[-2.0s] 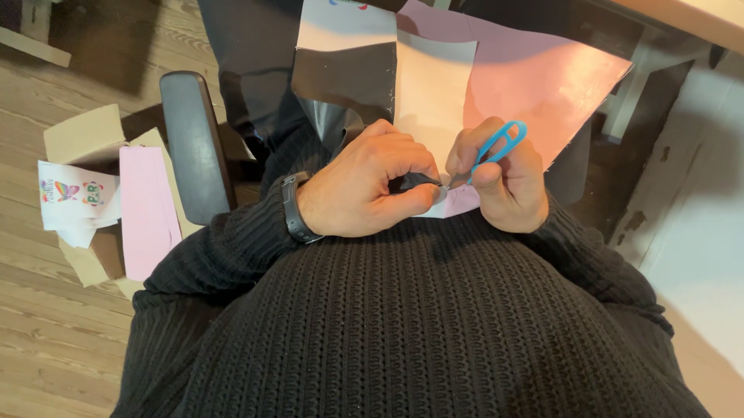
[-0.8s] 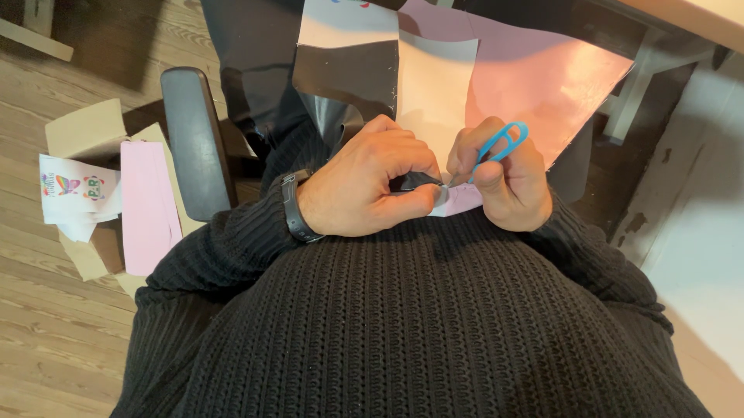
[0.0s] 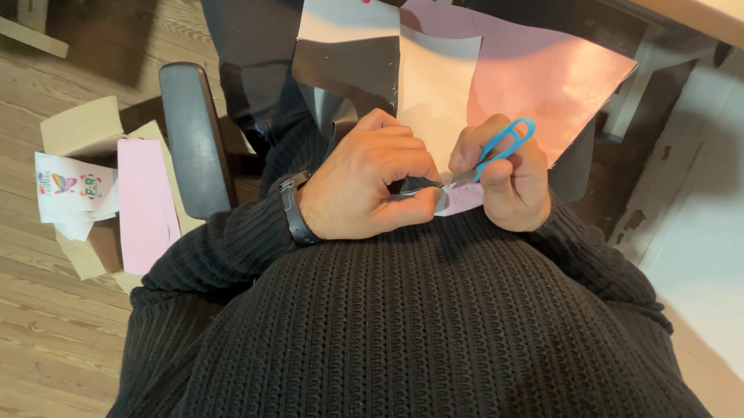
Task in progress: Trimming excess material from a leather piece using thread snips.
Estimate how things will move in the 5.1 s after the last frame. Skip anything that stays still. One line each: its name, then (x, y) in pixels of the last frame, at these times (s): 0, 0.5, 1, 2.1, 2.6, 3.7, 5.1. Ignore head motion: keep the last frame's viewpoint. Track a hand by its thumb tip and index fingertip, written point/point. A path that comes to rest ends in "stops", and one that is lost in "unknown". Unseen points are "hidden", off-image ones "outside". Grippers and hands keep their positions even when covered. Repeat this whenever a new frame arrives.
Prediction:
blue thread snips: (492, 153) (505, 145) (495, 156) (512, 126) (481, 125) (477, 114) (474, 114)
pink, white and black leather piece: (439, 88) (443, 87) (442, 90) (436, 88) (428, 94) (417, 89) (418, 82)
left hand: (435, 204)/(424, 195) (439, 208)/(427, 191) (439, 208)/(430, 193) (437, 192)/(426, 183) (438, 189)/(430, 171) (434, 182)/(423, 171) (436, 182)/(424, 171)
right hand: (498, 178)/(471, 159) (504, 177)/(478, 158) (506, 185)/(474, 163) (528, 129)/(490, 138) (498, 101)/(461, 143) (480, 124)/(464, 127) (473, 129)/(461, 143)

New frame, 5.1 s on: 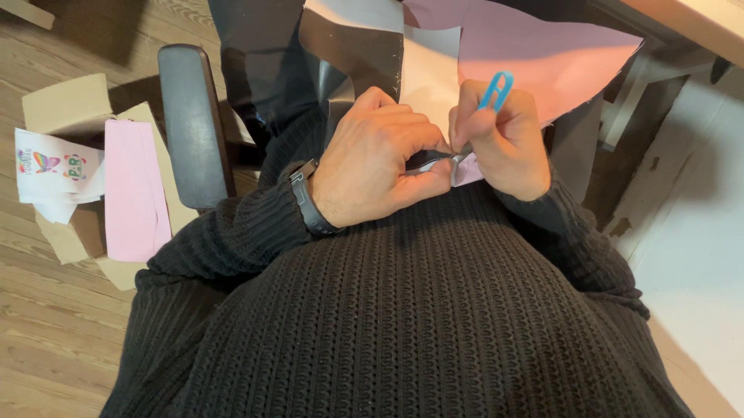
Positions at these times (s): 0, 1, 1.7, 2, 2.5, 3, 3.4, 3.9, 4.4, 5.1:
blue thread snips: (486, 110) (493, 112) (496, 110) (520, 112) (648, 101) (461, 59) (610, 45) outside outside outside
pink, white and black leather piece: (435, 74) (439, 73) (440, 77) (448, 80) (534, 78) outside outside outside outside outside
left hand: (445, 175)/(433, 163) (444, 170)/(433, 165) (448, 169)/(435, 159) (449, 157)/(441, 147) (509, 52)/(520, 29) outside outside outside outside outside
right hand: (486, 122)/(469, 140) (514, 123)/(473, 138) (513, 107)/(481, 149) (547, 120)/(492, 134) (721, 85)/(627, 84) (486, 21)/(437, 53) (601, 39)/(585, 40) outside outside outside

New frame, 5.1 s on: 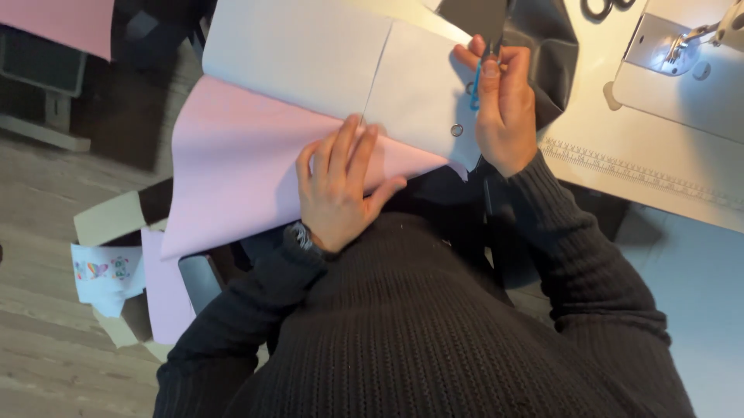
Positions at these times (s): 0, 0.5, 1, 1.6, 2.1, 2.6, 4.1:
blue thread snips: (481, 72) (505, 103) (484, 93) (517, 43) (530, 65) (522, 60) (492, 80)
pink, white and black leather piece: (331, 99) (356, 114) (385, 62) (367, 41) (393, 45) (380, 40) (379, 37)
left hand: (403, 179)/(374, 132) (283, 83)/(219, 62) (361, 34)/(350, 14) (454, 147)/(482, 96) (454, 153)/(469, 136) (451, 146)/(465, 134) (444, 144)/(455, 138)
right hand: (489, 64)/(485, 65) (509, 99)/(507, 97) (496, 84)/(490, 86) (526, 43)/(524, 45) (510, 59)/(518, 43) (510, 78)/(509, 62) (482, 78)/(476, 95)

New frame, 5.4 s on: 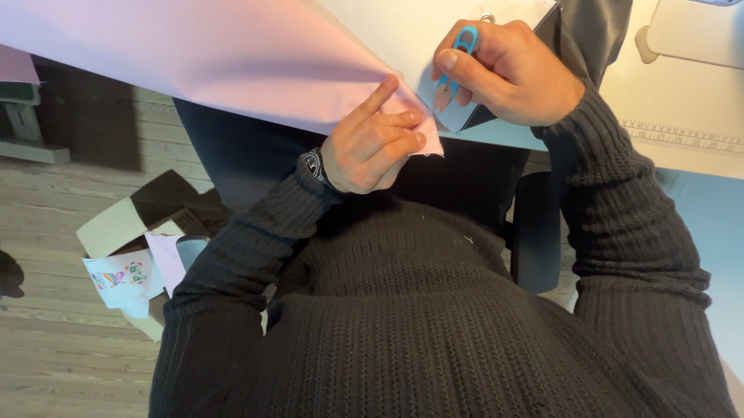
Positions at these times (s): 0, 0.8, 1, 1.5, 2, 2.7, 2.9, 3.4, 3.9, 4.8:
blue thread snips: (455, 67) (448, 71) (448, 72) (445, 85) (450, 75) (452, 76) (453, 93) (451, 80) stops
pink, white and black leather piece: (337, 35) (335, 39) (333, 38) (334, 39) (338, 37) (341, 40) (343, 38) (344, 40) (350, 49) (352, 48)
left hand: (414, 139)/(417, 138) (412, 154)/(415, 144) (413, 165)/(411, 145) (414, 170)/(408, 148) (405, 147)/(404, 148) (400, 150)/(402, 152) (398, 149)/(400, 152) (396, 152)/(399, 154) (401, 157)/(400, 156) (393, 160)/(392, 156)
right hand: (445, 61)/(440, 73) (437, 64)/(431, 83) (436, 71)/(426, 60) (431, 79)/(425, 75) (440, 67)/(433, 65) (441, 70)/(434, 65) (440, 84)/(431, 81) (440, 75)/(433, 70) (439, 62)/(425, 57) (436, 70)/(427, 70)

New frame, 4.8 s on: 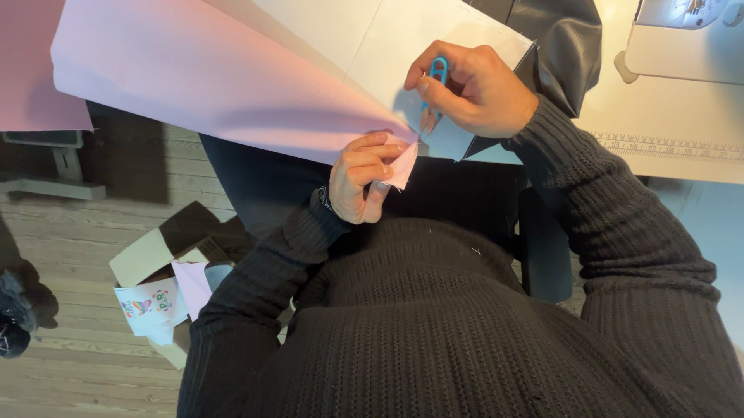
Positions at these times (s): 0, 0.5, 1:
blue thread snips: (432, 93) (434, 95) (431, 114)
right hand: (422, 86)/(414, 85) (420, 94)/(412, 93) (417, 105)/(410, 103)

